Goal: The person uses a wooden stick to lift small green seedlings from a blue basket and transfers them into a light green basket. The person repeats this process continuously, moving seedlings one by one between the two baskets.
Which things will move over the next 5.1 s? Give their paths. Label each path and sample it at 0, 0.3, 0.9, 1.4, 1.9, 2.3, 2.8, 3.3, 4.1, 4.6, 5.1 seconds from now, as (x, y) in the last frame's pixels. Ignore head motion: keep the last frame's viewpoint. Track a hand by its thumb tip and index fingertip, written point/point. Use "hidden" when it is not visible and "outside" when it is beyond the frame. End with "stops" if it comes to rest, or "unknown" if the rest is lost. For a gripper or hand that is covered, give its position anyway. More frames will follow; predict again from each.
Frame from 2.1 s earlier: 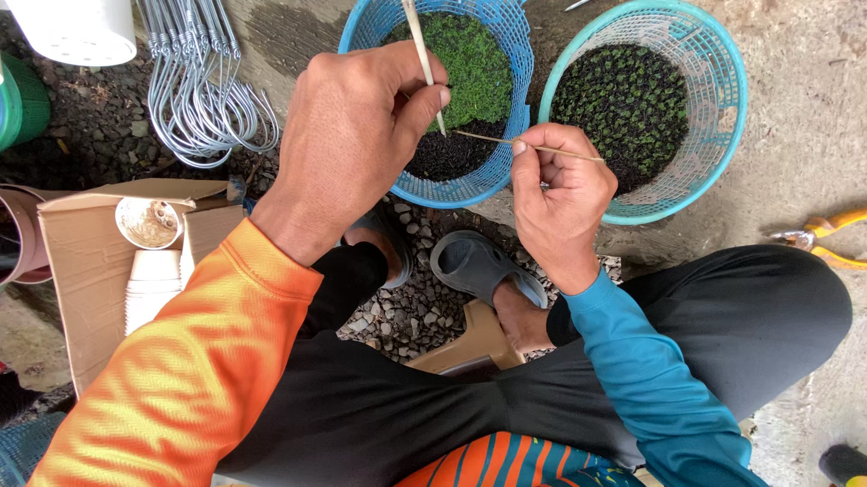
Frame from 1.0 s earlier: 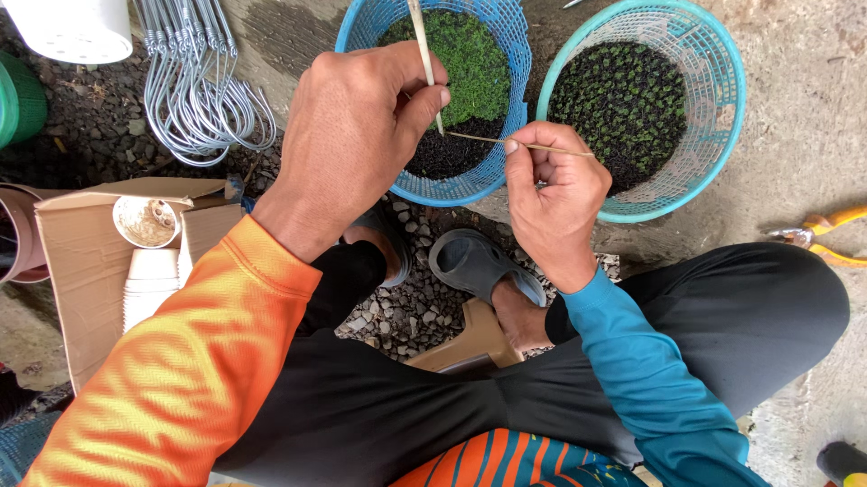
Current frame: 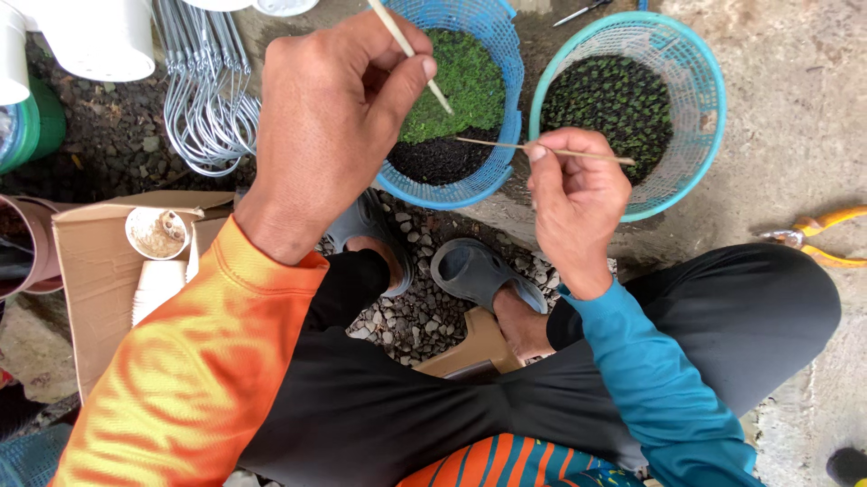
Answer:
thick pale wooden stick: (409, 51) (526, 30) (721, 115) (747, 133) (737, 143) (736, 147) (743, 150) (742, 152) (743, 154) (745, 154) (768, 71)
thin brown wooden stick: (545, 150) (669, 192) (726, 244) (722, 242) (720, 242) (719, 240) (723, 242) (720, 241) (723, 244) (719, 242) (813, 275)
left hand: (425, 48)/(424, 42) (551, 42)/(547, 29) (732, 138)/(738, 128) (751, 158)/(761, 143) (738, 167)/(745, 153) (734, 169)/(739, 157) (742, 173)/(747, 159) (742, 175)/(744, 164) (739, 177)/(747, 165) (740, 176)/(748, 164) (771, 94)/(798, 80)
right hand: (539, 150)/(548, 139) (666, 191)/(682, 183) (721, 243)/(731, 241) (716, 236)/(722, 236) (713, 235)/(720, 235) (710, 234)/(719, 233) (718, 237)/(724, 236) (713, 236)/(719, 235) (717, 239)/(724, 239) (714, 239)/(719, 240) (808, 262)/(818, 261)

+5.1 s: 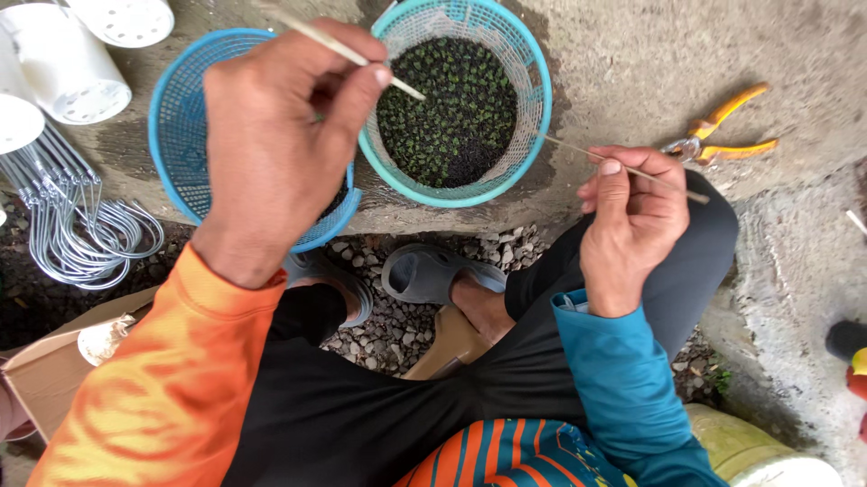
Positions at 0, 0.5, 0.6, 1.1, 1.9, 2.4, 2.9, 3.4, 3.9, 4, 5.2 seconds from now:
thick pale wooden stick: (347, 53) (87, 127) (69, 152) (66, 173) (93, 166) (122, 156) (130, 160) (129, 160) (130, 159) (130, 158) (145, 156)
thin brown wooden stick: (625, 168) (523, 30) (474, 36) (482, 16) (283, 176) (299, 163) stops
left hand: (375, 66)/(378, 46) (149, 137)/(147, 128) (122, 146)/(127, 135) (90, 167)/(75, 156) (130, 166)/(123, 156) (153, 162)/(140, 152) (161, 167)/(149, 158) (159, 169)/(147, 159) (160, 167)/(148, 157) (160, 166)/(148, 156) (174, 167)/(157, 157)
right hand: (615, 157)/(623, 153) (523, 25)/(520, 32) (474, 29)/(467, 32) (481, 10)/(481, 11) (287, 178)/(282, 173) (304, 163)/(302, 158) (306, 165)/(303, 163) (305, 167)/(299, 164) (305, 165)/(299, 162) (306, 165)/(300, 162) (293, 163)/(287, 159)

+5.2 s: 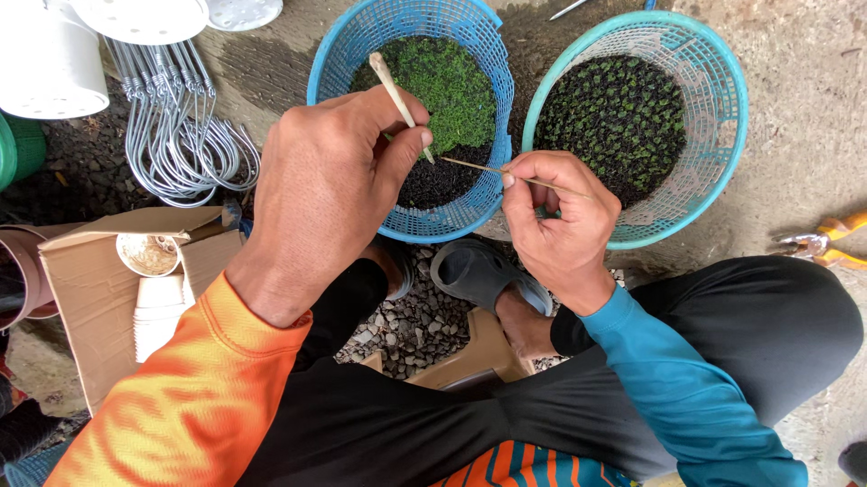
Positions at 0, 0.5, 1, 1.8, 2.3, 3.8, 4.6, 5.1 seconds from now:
thick pale wooden stick: (404, 108) (401, 108) (401, 105) (403, 106) (399, 103) (716, 132) (731, 136) (729, 135)
thin brown wooden stick: (515, 176) (514, 176) (515, 173) (513, 175) (517, 173) (784, 198) (780, 209) (766, 207)
left hand: (425, 132)/(415, 115) (424, 129)/(413, 115) (423, 127)/(413, 113) (424, 129)/(413, 115) (421, 127)/(410, 112) (730, 163)/(739, 144) stops
right hand: (509, 167)/(512, 164) (511, 173)/(513, 170) (511, 169)/(516, 167) (508, 171)/(512, 169) (512, 169)/(516, 167) (794, 194)/(806, 201) (781, 202)/(794, 200) (765, 203)/(777, 200)

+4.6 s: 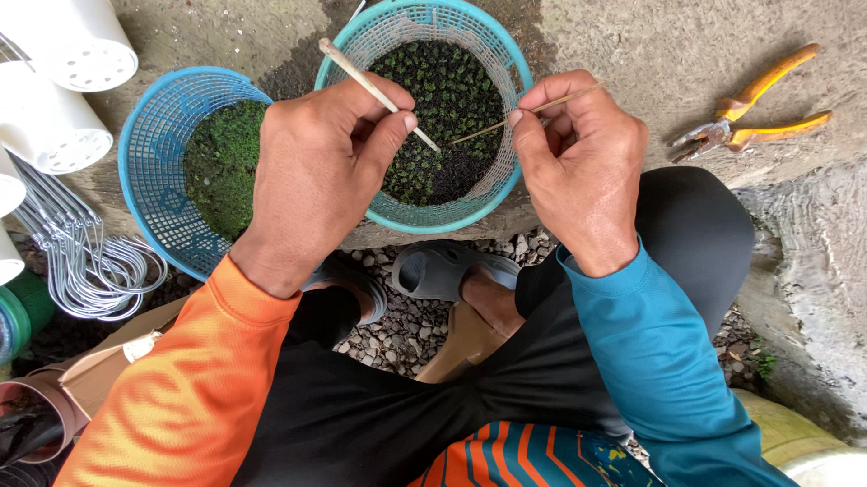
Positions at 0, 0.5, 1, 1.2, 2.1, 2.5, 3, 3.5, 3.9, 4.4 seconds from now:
thick pale wooden stick: (381, 96) (383, 95) (385, 94) (387, 93) (384, 89) (382, 92) (382, 93) (179, 91) (4, 242) outside
thin brown wooden stick: (523, 115) (512, 119) (507, 121) (509, 119) (508, 118) (509, 117) (512, 118) (568, 51) (448, 107) (251, 228)
left hand: (410, 115)/(405, 103) (411, 113)/(405, 100) (411, 113)/(405, 100) (414, 111)/(408, 102) (411, 108)/(405, 98) (409, 111)/(401, 101) (408, 111)/(402, 101) (245, 103)/(245, 103) (53, 235)/(42, 236) (27, 307)/(24, 303)
right hand: (522, 108)/(527, 101) (511, 115)/(515, 109) (503, 118)/(507, 111) (506, 116)/(510, 110) (506, 112)/(510, 105) (503, 106)/(510, 98) (506, 105)/(510, 101) (569, 44)/(573, 52) (466, 98)/(475, 99) (253, 224)/(246, 219)

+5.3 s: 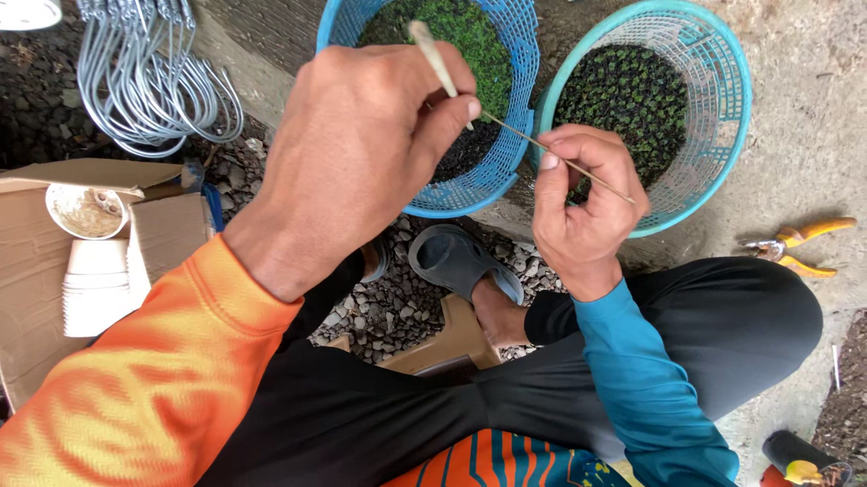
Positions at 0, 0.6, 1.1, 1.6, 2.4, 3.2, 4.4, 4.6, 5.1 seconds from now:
thick pale wooden stick: (442, 72) (462, 55) (339, 69) (408, 56) (480, 66) (480, 70) (473, 68) stops
thin brown wooden stick: (558, 157) (556, 155) (478, 169) (557, 149) (551, 151) (549, 150) (547, 152) (545, 151) (561, 147)
left hand: (474, 98)/(458, 89) (486, 98)/(468, 86) (345, 91)/(330, 91) (423, 92)/(405, 74) (484, 102)/(457, 84) (487, 105)/(463, 85) (483, 96)/(453, 76) (483, 95)/(452, 74) (470, 93)/(449, 75)
right hand: (554, 148)/(560, 144) (549, 146)/(554, 140) (478, 164)/(483, 165) (549, 142)/(559, 143) (543, 139)/(546, 135) (541, 139)/(545, 133) (540, 140)/(541, 136) (537, 140)/(539, 137) (552, 135)/(555, 135)

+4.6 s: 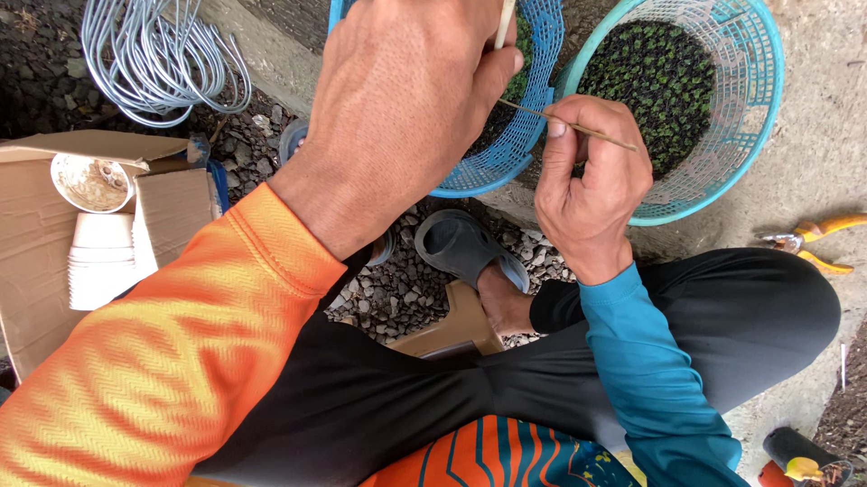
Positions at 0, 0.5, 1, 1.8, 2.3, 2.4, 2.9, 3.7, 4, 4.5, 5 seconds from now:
thick pale wooden stick: (505, 24) (501, 24) (516, 27) (515, 29) (513, 31) (513, 31) (511, 31) (519, 33) (502, 29) (593, 15) (807, 76)
thin brown wooden stick: (568, 123) (584, 119) (583, 121) (590, 120) (589, 116) (589, 116) (587, 115) (588, 112) (597, 104) (671, 117) (804, 227)
left hand: (513, 56)/(484, 30) (500, 53)/(482, 31) (515, 63)/(497, 33) (521, 64)/(495, 36) (505, 66)/(493, 34) (504, 67)/(492, 36) (513, 68)/(490, 38) (522, 67)/(499, 42) (509, 48)/(490, 45) outside (818, 112)/(827, 103)
right hand: (560, 113)/(563, 108) (576, 107)/(579, 106) (573, 111)/(574, 108) (580, 106)/(583, 108) (579, 104)/(582, 110) (579, 105)/(583, 105) (578, 106)/(579, 112) (576, 106)/(579, 109) (598, 99)/(597, 97) (686, 106)/(682, 109) (820, 224)/(820, 224)

